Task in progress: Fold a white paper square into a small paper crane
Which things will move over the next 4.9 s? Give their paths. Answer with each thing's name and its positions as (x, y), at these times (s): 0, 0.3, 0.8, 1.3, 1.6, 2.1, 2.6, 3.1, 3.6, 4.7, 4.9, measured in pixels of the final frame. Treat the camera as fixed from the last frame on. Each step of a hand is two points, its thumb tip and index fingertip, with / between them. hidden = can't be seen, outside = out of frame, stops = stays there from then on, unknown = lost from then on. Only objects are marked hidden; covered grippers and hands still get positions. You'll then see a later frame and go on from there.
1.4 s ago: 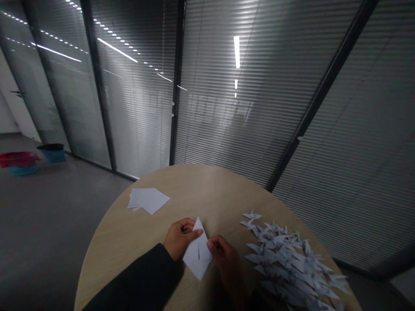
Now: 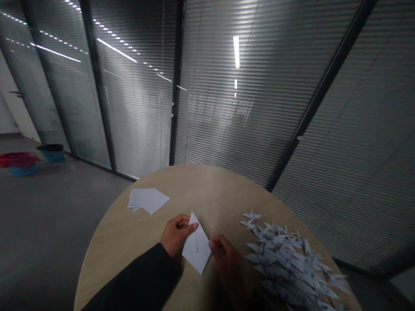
partly folded white paper square: (196, 245) (199, 247) (195, 241) (198, 243) (201, 235) (205, 231) stops
left hand: (201, 224)/(195, 225) (202, 225)/(196, 225) (198, 220)/(193, 221) (198, 222)/(193, 222) (204, 230)/(195, 210) (208, 246)/(197, 207) (205, 237)/(197, 208) (197, 222)/(196, 209) (196, 218)/(197, 216) (199, 223)/(199, 221) (200, 224)/(200, 222)
right hand: (211, 241)/(209, 246) (213, 242)/(212, 251) (211, 239)/(209, 247) (214, 239)/(214, 250) (217, 237)/(216, 247) (221, 235)/(219, 246) (221, 235)/(218, 246) (221, 234)/(218, 246) (221, 234)/(218, 244) (207, 241)/(216, 223) (209, 241)/(214, 225)

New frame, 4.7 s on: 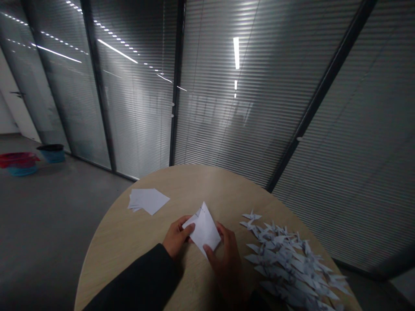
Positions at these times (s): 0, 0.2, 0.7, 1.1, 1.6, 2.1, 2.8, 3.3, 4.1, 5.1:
partly folded white paper square: (204, 231) (205, 231) (205, 232) (206, 233) (211, 237) (215, 241) (217, 242) (218, 243) (211, 272) (206, 275)
left hand: (199, 223)/(199, 222) (200, 225)/(200, 223) (202, 226)/(200, 226) (203, 228)/(201, 226) (207, 236)/(202, 232) (209, 245)/(206, 240) (211, 248)/(210, 243) (211, 250)/(210, 246) (211, 250)/(212, 242) (214, 265)/(214, 255)
right hand: (207, 242)/(216, 224) (209, 241)/(215, 225) (212, 240)/(214, 226) (219, 237)/(219, 227) (231, 231)/(227, 233) (236, 228)/(232, 232) (237, 229)/(232, 234) (238, 227)/(233, 232) (216, 237)/(215, 242) (211, 243)/(208, 243)

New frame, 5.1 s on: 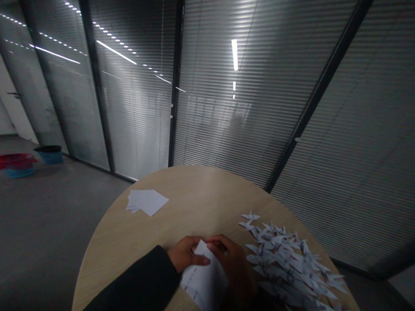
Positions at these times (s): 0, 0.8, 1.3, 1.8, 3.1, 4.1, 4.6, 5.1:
partly folded white paper square: (204, 276) (203, 249) (205, 250) (210, 255) (198, 229) (202, 227) stops
left hand: (213, 265)/(212, 256) (204, 235)/(203, 238) (207, 241)/(205, 244) unknown
right hand: (209, 244)/(206, 243) (219, 234)/(218, 234) (220, 233)/(218, 233) (222, 232)/(218, 232) (205, 253)/(197, 249) (211, 240)/(212, 244) stops

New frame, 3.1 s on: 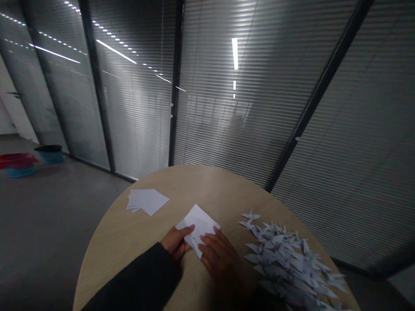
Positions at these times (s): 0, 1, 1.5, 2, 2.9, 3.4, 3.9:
partly folded white paper square: (198, 228) (202, 226) (203, 226) (203, 229) (208, 235) stops
left hand: (198, 227)/(197, 223) (199, 226)/(201, 224) (208, 242)/(210, 230) (208, 241)/(207, 240) (210, 244)/(208, 241) (207, 235)/(207, 230) (201, 226)/(204, 226)
right hand: (205, 253)/(197, 249) (212, 239)/(213, 243) (214, 239)/(215, 243) (213, 238)/(215, 244) (210, 244)/(215, 229) (210, 242)/(212, 239) (211, 241)/(211, 237)

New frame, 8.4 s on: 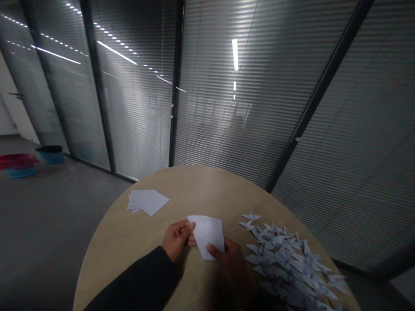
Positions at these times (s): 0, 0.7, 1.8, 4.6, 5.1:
partly folded white paper square: (208, 235) (213, 234) (210, 234) (213, 241) (212, 243)
left hand: (199, 224)/(196, 233) (205, 231)/(203, 237) (204, 228)/(199, 238) (203, 230)/(200, 243) (202, 231)/(199, 243)

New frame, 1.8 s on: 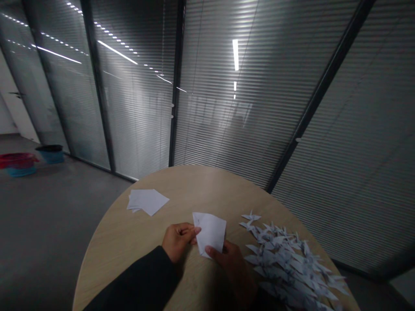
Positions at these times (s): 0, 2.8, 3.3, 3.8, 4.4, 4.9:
partly folded white paper square: (210, 234) (212, 241) (211, 243) (207, 248) (206, 249) (204, 250)

